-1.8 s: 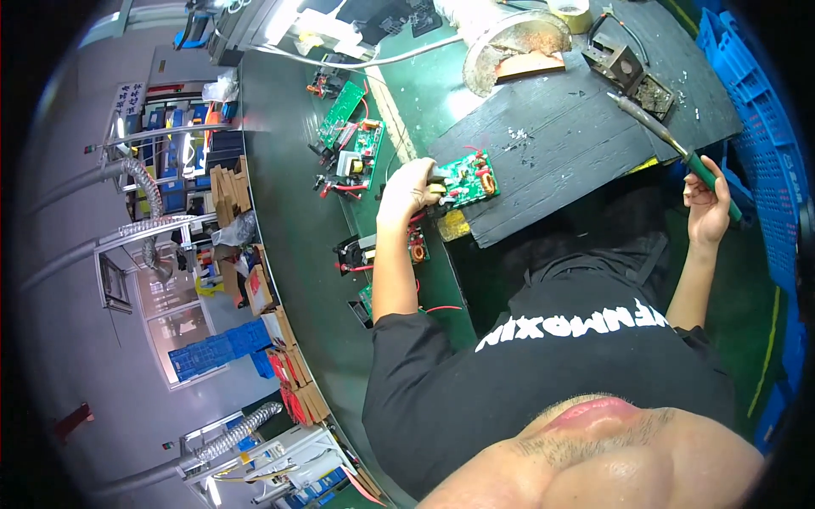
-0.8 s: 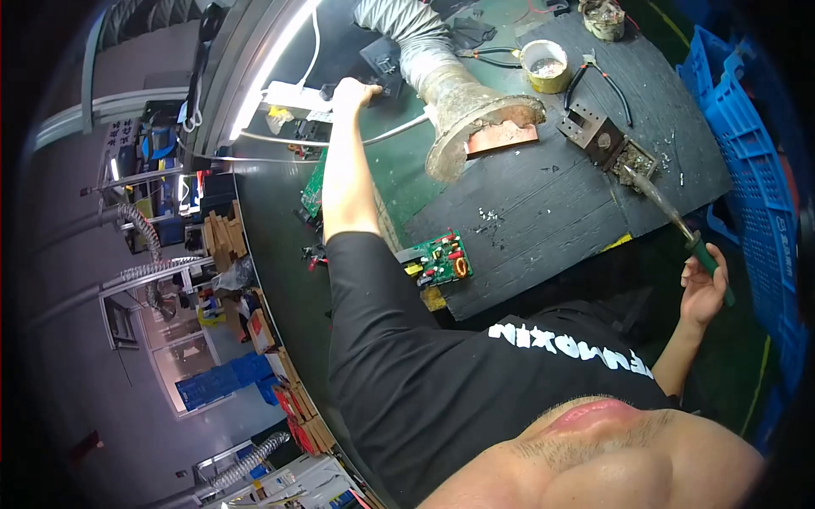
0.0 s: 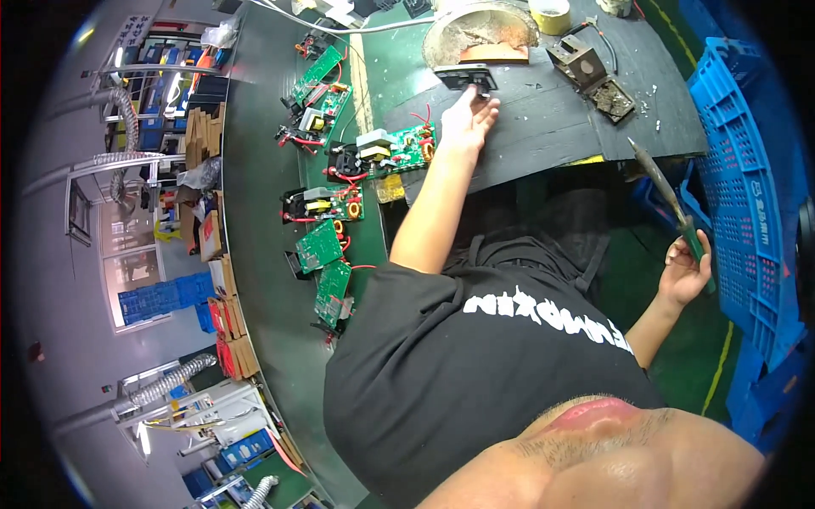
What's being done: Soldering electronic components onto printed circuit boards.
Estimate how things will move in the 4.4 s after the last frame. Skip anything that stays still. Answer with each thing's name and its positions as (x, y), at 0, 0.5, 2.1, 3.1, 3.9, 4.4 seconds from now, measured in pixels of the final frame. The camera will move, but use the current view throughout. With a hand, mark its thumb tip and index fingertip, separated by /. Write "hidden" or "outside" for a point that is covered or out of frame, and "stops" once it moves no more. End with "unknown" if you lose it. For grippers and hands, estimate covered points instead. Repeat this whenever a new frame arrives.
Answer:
green-handled soldering iron: (681, 216) (706, 250) (670, 256) (644, 221) (614, 154) (601, 134)
length of silver solder wire: hidden hidden (275, 185) (449, 180) (439, 94) (451, 84)
left hand: (469, 88)/(478, 92) (468, 114)/(465, 99) (257, 152)/(262, 141) (459, 184)/(458, 173) (443, 102)/(435, 85) (462, 86)/(455, 78)
right hand: (708, 258)/(698, 229) (725, 299)/(718, 270) (696, 311)/(686, 273) (679, 285)/(666, 242) (669, 202)/(637, 163) (652, 161)/(621, 132)

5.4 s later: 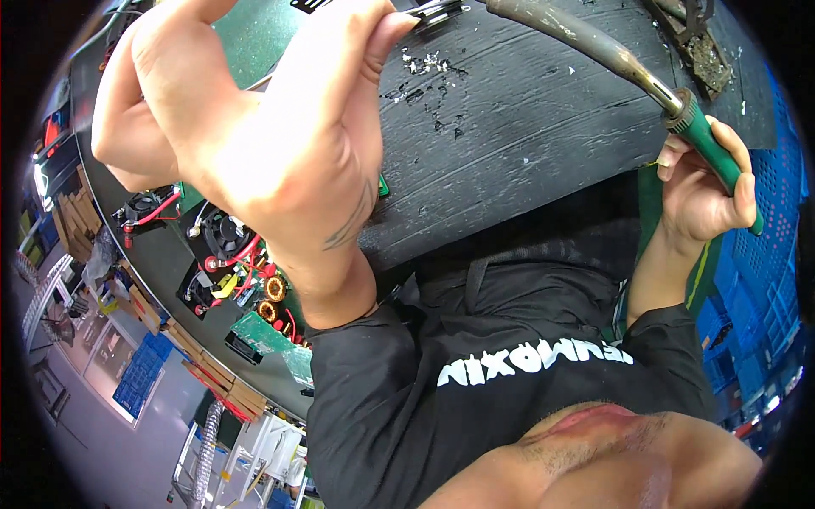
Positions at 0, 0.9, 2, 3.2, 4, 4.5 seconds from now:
green-handled soldering iron: (662, 97) (662, 96) (648, 99) (655, 95) (678, 131) (680, 129)
length of silver solder wire: (382, 22) (381, 28) (407, 31) (356, 50) (227, 165) (227, 165)
left hand: (407, 23)/outside (430, 23)/(368, 4) (452, 34)/(403, 21) (368, 50)/(334, 35) (333, 129)/(311, 111) (318, 101)/(319, 93)
right hand: (755, 191)/(711, 112) (754, 191)/(708, 108) (739, 182)/(688, 111) (741, 182)/(694, 109) (743, 213)/(712, 152) (744, 211)/(716, 147)

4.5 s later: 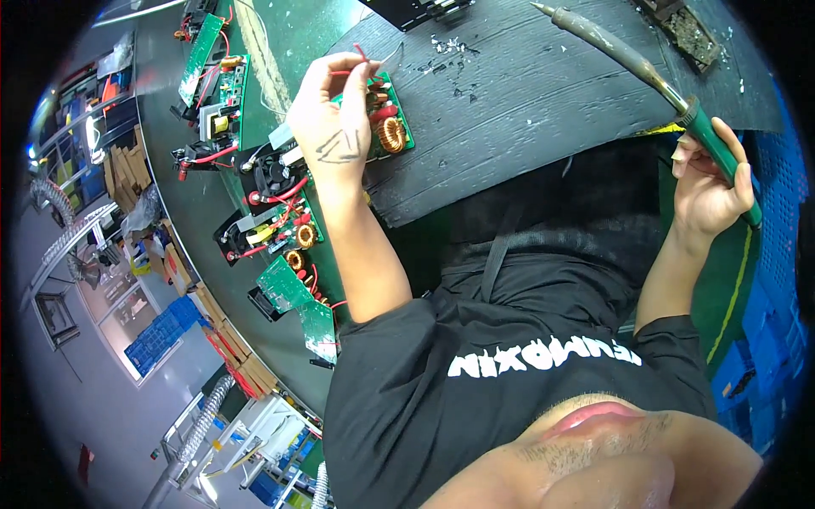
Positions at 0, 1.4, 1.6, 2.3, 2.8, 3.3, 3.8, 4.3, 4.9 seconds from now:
green-handled soldering iron: (675, 101) (665, 79) (663, 72) (690, 45) (694, 51) (677, 64) (676, 60) (671, 61) (668, 54)
green circuit board with fan and red wires: (325, 143) (373, 127) (374, 125) (367, 114) stops
left hand: (370, 66)/(371, 61) (471, 37)/(466, 28) (468, 33)/(466, 22) (480, 16)/(464, 13) (470, 23)/(460, 12) (475, 4)/outside (471, 7)/outside outside outside
right hand: (748, 174)/(710, 113) (751, 139)/(700, 79) (751, 126)/(696, 68) unknown

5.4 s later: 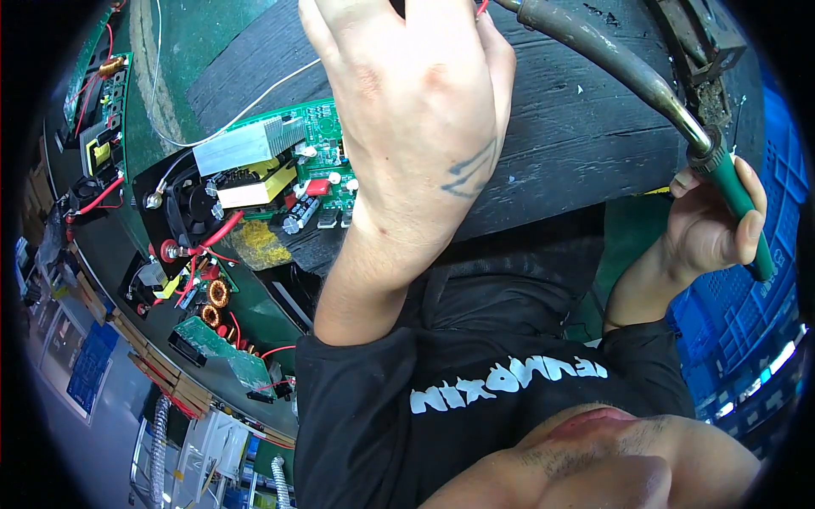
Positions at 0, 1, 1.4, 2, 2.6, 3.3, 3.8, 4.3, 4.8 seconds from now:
green-handled soldering iron: (691, 131) (685, 133) (686, 136) (696, 130) (688, 101) (684, 103) (681, 98) (695, 117) (688, 110)
left hand: outside (474, 27)/(489, 6) (480, 24)/(496, 5) (478, 26)/(492, 7) (478, 28)/(489, 11) (486, 28)/(501, 16) (485, 20)/(490, 12) (483, 36)/outside (468, 36)/outside
right hand: (756, 240)/(736, 155) (752, 229)/(729, 149) (752, 231)/(727, 148) (755, 224)/(731, 149) (740, 188)/(714, 125) (738, 185)/(712, 124) (733, 178)/(708, 121) (742, 167)/(720, 119) (739, 174)/(715, 121)

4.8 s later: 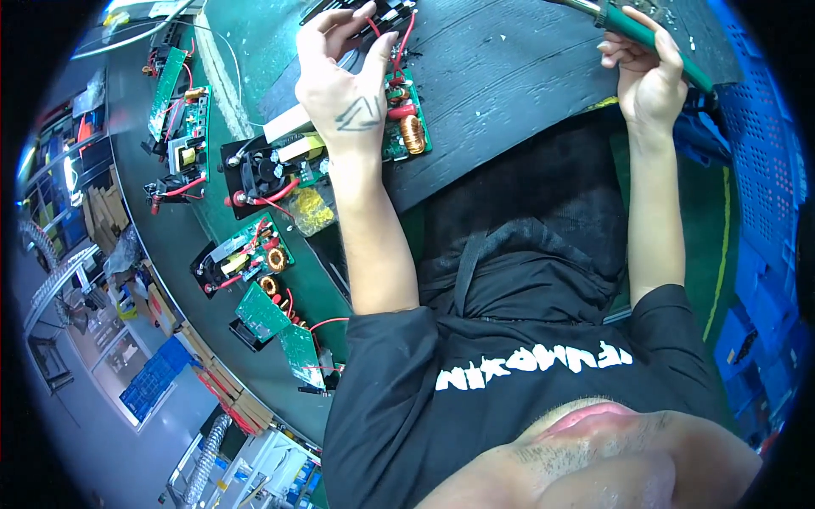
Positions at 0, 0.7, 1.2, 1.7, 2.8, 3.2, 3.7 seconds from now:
green-handled soldering iron: (599, 13) (599, 18) (605, 15) (589, 12) (604, 20) (607, 24) (612, 26)
left hand: (395, 30)/(371, 7) (403, 27)/(382, 5) (351, 25)/(309, 6) (307, 25)/(308, 11) (390, 46)/(379, 37) (396, 46)/(392, 38) (406, 35)/(401, 26)
right hand: (669, 33)/(630, 10) (673, 51)/(629, 19) (678, 52)/(635, 19) (666, 40)/(624, 13) (676, 56)/(634, 21) (683, 60)/(640, 25) (689, 64)/(644, 27)

